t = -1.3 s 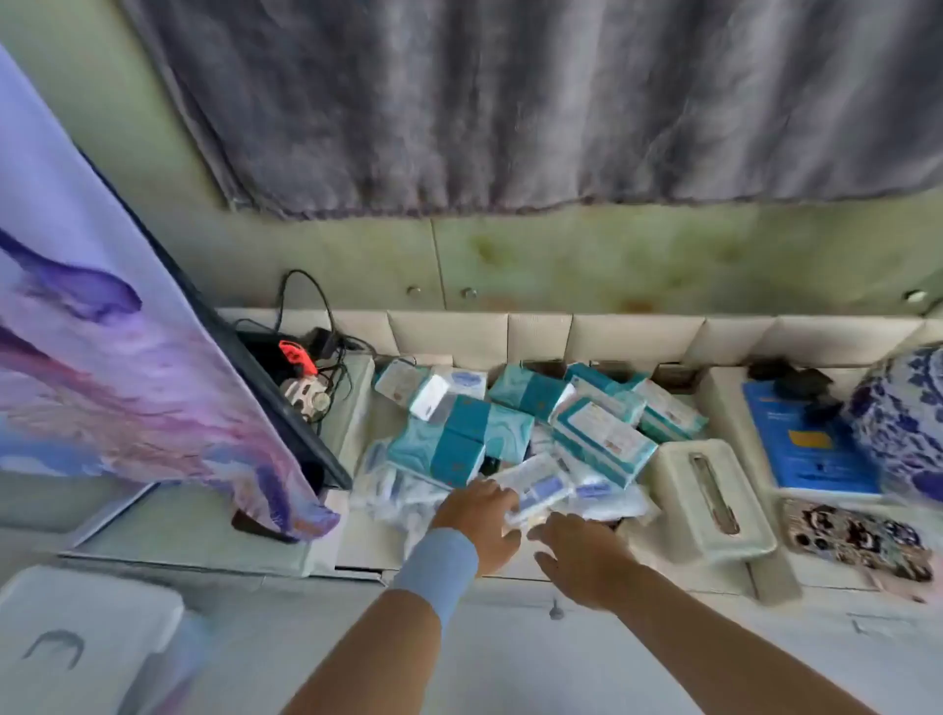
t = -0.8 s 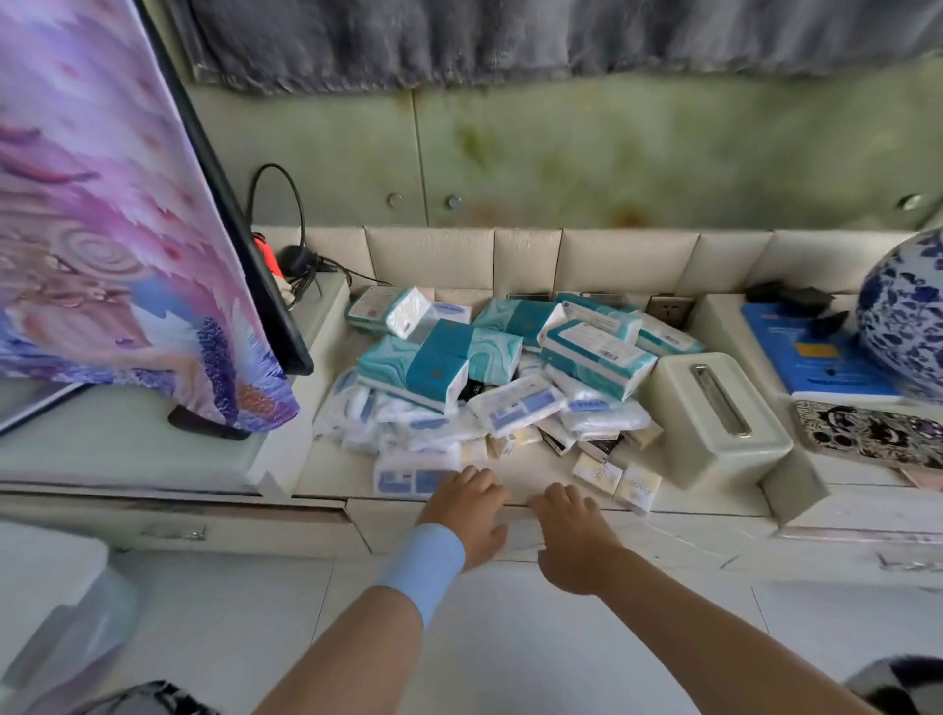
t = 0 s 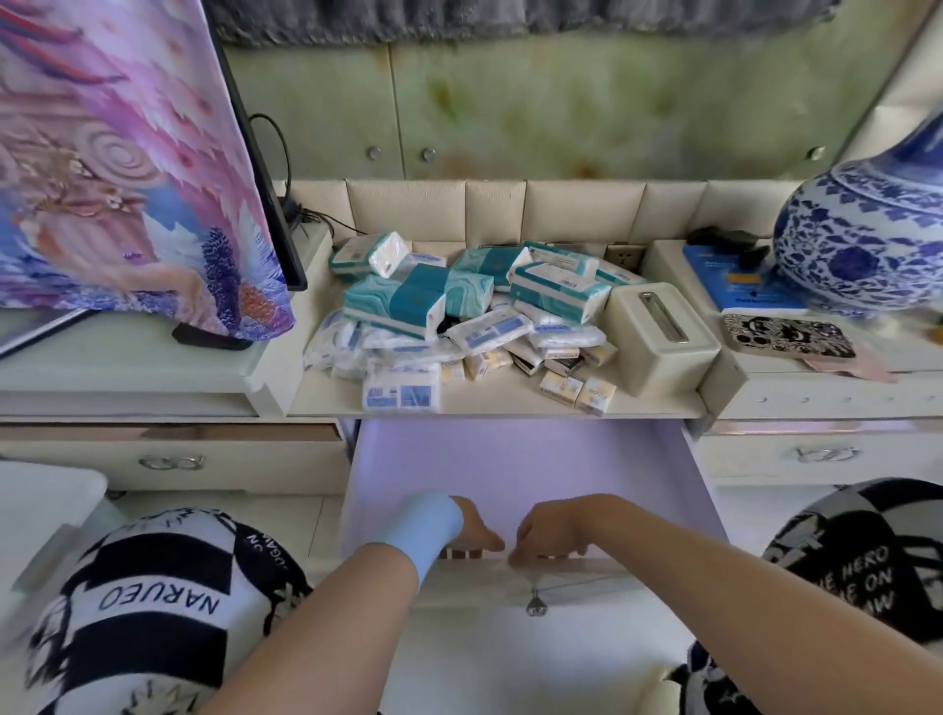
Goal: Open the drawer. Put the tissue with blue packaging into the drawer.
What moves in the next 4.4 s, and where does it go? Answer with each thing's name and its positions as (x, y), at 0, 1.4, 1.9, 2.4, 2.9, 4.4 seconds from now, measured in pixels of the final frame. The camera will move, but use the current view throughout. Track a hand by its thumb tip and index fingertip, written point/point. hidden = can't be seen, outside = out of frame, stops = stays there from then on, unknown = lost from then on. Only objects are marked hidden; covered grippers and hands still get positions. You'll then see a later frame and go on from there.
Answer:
teal-blue tissue pack: (558, 292) (550, 272) (444, 426) (435, 487) (400, 503) (364, 437)
left hand: (502, 546)/(468, 561) (534, 300)/(541, 240) (466, 439)/(452, 397) (409, 460)/(412, 428) (382, 474)/(380, 442) (394, 325)/(409, 288)
right hand: (510, 564)/(527, 566) (564, 282)/(561, 246) (483, 431)/(477, 380) (409, 460)/(446, 456) (404, 457)/(409, 482) (425, 327)/(416, 292)

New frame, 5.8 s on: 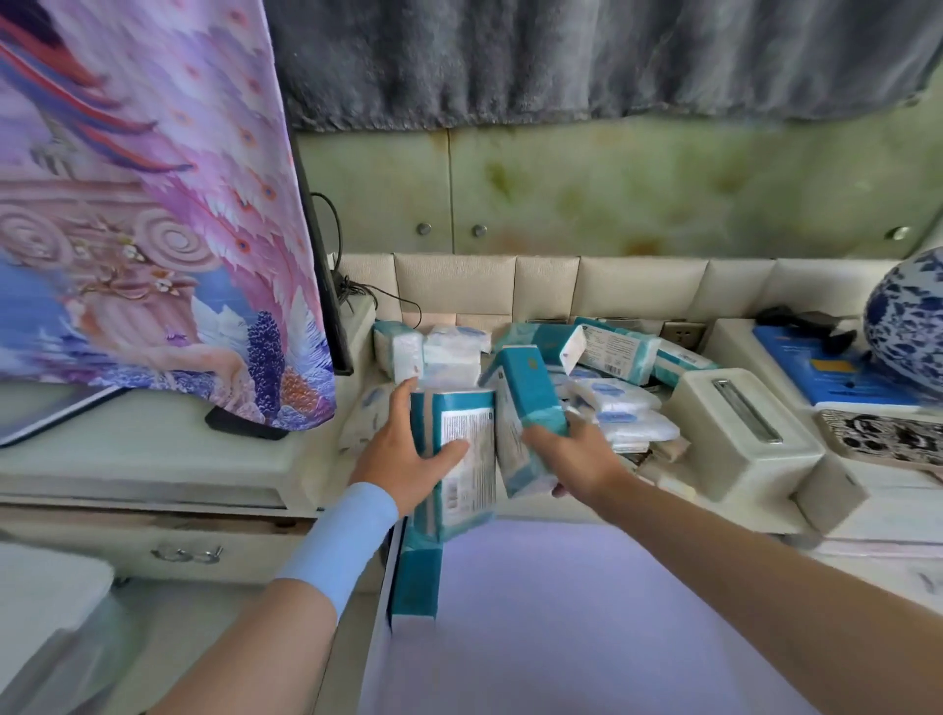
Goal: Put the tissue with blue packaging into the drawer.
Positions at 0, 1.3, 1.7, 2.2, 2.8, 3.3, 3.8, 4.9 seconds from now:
teal-blue tissue pack: (454, 461) (465, 573) (461, 576) (457, 584) (464, 556) stops
teal-blue tissue pack: (523, 417) (516, 580) (500, 573) (500, 575) (507, 549) stops
teal-blue tissue pack: (398, 351) (398, 351) (398, 351) (398, 351) (391, 333) (401, 330) (401, 327) (549, 599)
teal-blue tissue pack: (545, 343) (545, 343) (545, 343) (545, 343) (529, 344) (530, 343) (504, 348) (602, 587)
left hand: (464, 440)/(421, 381) (468, 623)/(476, 550) (456, 632)/(466, 549) (477, 577)/(466, 543) (429, 366)/(424, 332) (444, 362)/(424, 343) (408, 349)/(396, 316) (538, 605)/(549, 567)
right hand: (526, 432)/(530, 433) (519, 642)/(528, 540) (499, 631)/(515, 553) (509, 578)/(515, 558) (542, 369)/(534, 347) (527, 370)/(540, 324) (499, 373)/(531, 344) (632, 617)/(637, 599)

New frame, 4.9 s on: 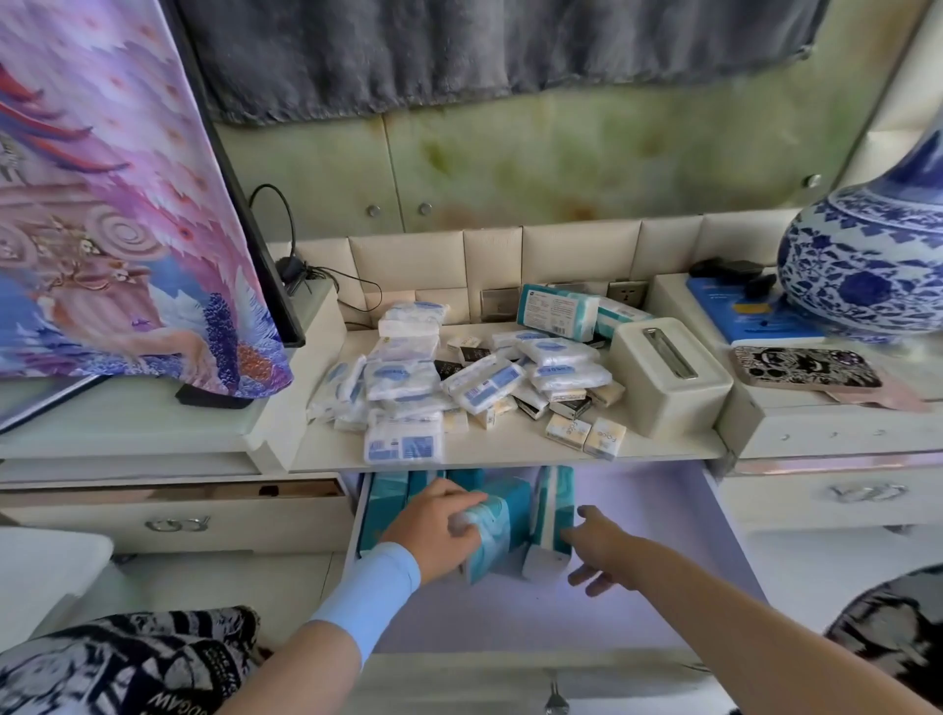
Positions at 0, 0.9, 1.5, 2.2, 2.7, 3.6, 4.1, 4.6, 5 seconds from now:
teal-blue tissue pack: (494, 526) (502, 530) (497, 510) stops
teal-blue tissue pack: (550, 519) (544, 502) (530, 507) (542, 507) stops
teal-blue tissue pack: (557, 313) (557, 313) (557, 313) (557, 313) (544, 307) (505, 300) (512, 312) (485, 352) (421, 561)
teal-blue tissue pack: (620, 317) (620, 317) (620, 317) (620, 317) (620, 317) (604, 313) (577, 300) (506, 304) (463, 499)
left hand: (473, 525)/(486, 496) (490, 582)/(497, 506) (482, 540)/(488, 498) (511, 392)/(512, 375) (525, 319)/(524, 301) (497, 317)/(491, 285) (496, 326)/(504, 293) (472, 379)/(472, 337) (411, 586)/(431, 527)
right hand: (563, 534)/(573, 522) (520, 596)/(544, 481) (514, 560)/(533, 482) (561, 367)/(556, 346) (553, 329)/(566, 297) (589, 316)/(593, 292) (574, 320)/(572, 288) (502, 303)/(514, 286) (455, 495)/(466, 463)

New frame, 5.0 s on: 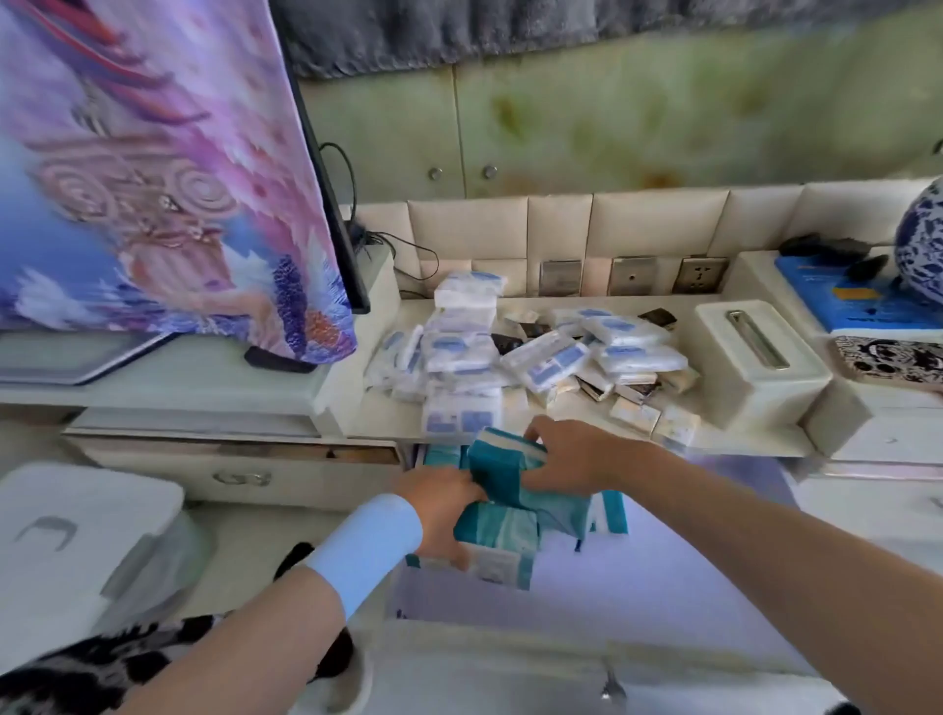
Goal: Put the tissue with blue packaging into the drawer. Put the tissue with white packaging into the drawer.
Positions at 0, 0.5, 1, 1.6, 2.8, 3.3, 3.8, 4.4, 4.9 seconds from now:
teal-blue tissue pack: (486, 541) (474, 612) stops
teal-blue tissue pack: (528, 481) (487, 546) (478, 560) (465, 571) (442, 546) stops
white tissue pack: (461, 413) (461, 413) (461, 413) (461, 413) (470, 417) (481, 417) (489, 406) (536, 551) (540, 578)
white tissue pack: (545, 360) (545, 360) (545, 360) (545, 360) (545, 360) (545, 360) (539, 361) (606, 535) (583, 595)
left hand: (473, 564)/(491, 505) (462, 617)/(480, 587) (417, 560)/(419, 558) (441, 591)/(463, 546) (454, 415)/(426, 388) (467, 429)/(466, 412) (470, 425)/(469, 408) (537, 567)/(519, 566) (566, 605)/(524, 620)
right hand: (521, 476)/(530, 443) (488, 545)/(484, 502) (489, 569)/(477, 523) (542, 590)/(557, 589) (487, 420)/(505, 399) (520, 411)/(506, 395) (546, 373)/(531, 354) (592, 489)/(604, 498) (583, 550)/(598, 577)

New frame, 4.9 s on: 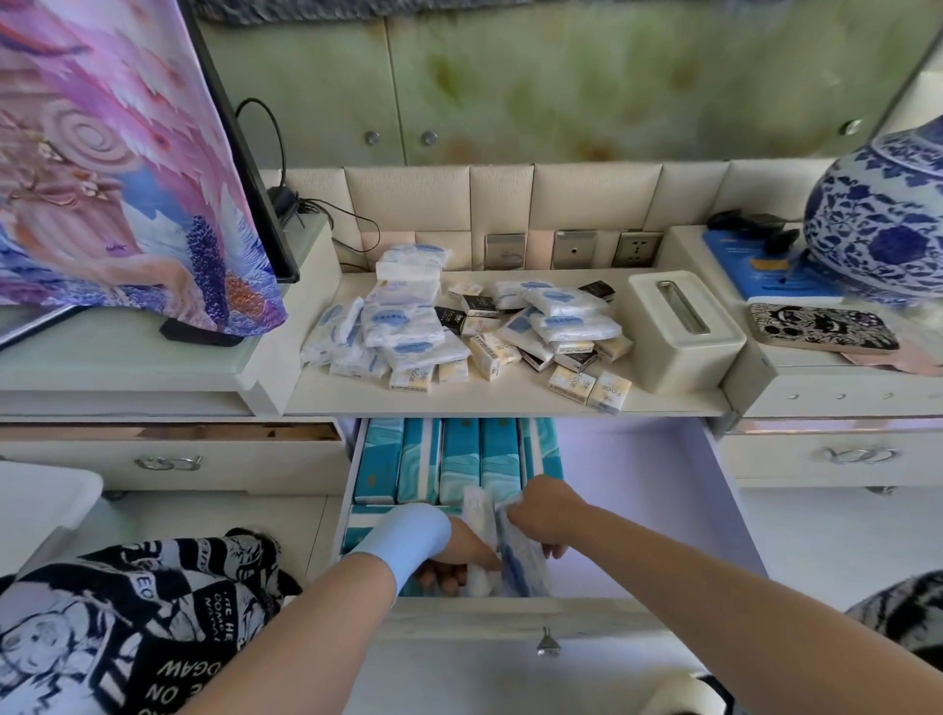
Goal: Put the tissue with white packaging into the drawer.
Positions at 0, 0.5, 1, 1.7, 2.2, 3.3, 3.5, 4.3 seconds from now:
white tissue pack: (477, 538) (479, 553) (478, 554) (473, 562) (482, 546) (471, 564) stops
white tissue pack: (520, 553) (508, 557) (524, 549) (507, 552) (511, 552) (489, 562) stops
pair of white tissue packs: (569, 314) (569, 314) (569, 314) (569, 314) (569, 314) (569, 314) (569, 314) (532, 304)
left hand: (503, 562)/(462, 580) (500, 547)/(497, 514) (468, 504)/(468, 516) (492, 518)/(499, 506) (478, 527)/(483, 520) (488, 521)/(487, 485) (498, 427)/(498, 415) (525, 307)/(528, 284)
right hand: (521, 511)/(535, 535) (500, 563)/(510, 559) (530, 546)/(539, 537) (482, 536)/(504, 531) (497, 533)/(503, 505) (501, 536)/(510, 543) (515, 420)/(516, 432) (551, 296)/(543, 287)

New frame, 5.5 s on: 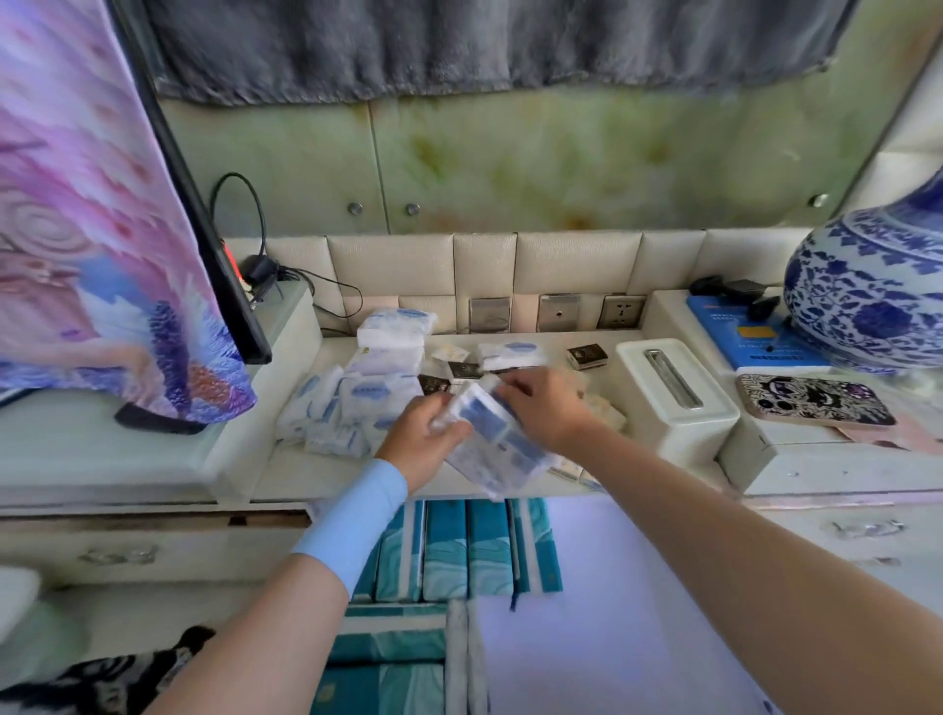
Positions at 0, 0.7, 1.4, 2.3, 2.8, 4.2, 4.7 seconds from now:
pair of white tissue packs: (494, 439) (558, 652) (503, 658) stops
white tissue pack: (379, 397) (379, 397) (379, 397) (379, 397) (379, 397) (465, 491) (473, 576)
white tissue pack: (380, 429) (380, 429) (380, 429) (380, 429) (380, 429) (506, 496) (601, 645)
left hand: (470, 425)/(464, 413) (472, 647)/(482, 612) (503, 659)/(505, 611) (434, 516)/(440, 496) (338, 430)/(349, 381) (451, 486)/(482, 481) (470, 566)/(445, 559)
right hand: (500, 386)/(502, 409) (550, 650)/(556, 620) (521, 661)/(507, 667) (480, 512)/(487, 524) (408, 452)/(381, 390) (496, 486)/(495, 486) (595, 622)/(604, 617)

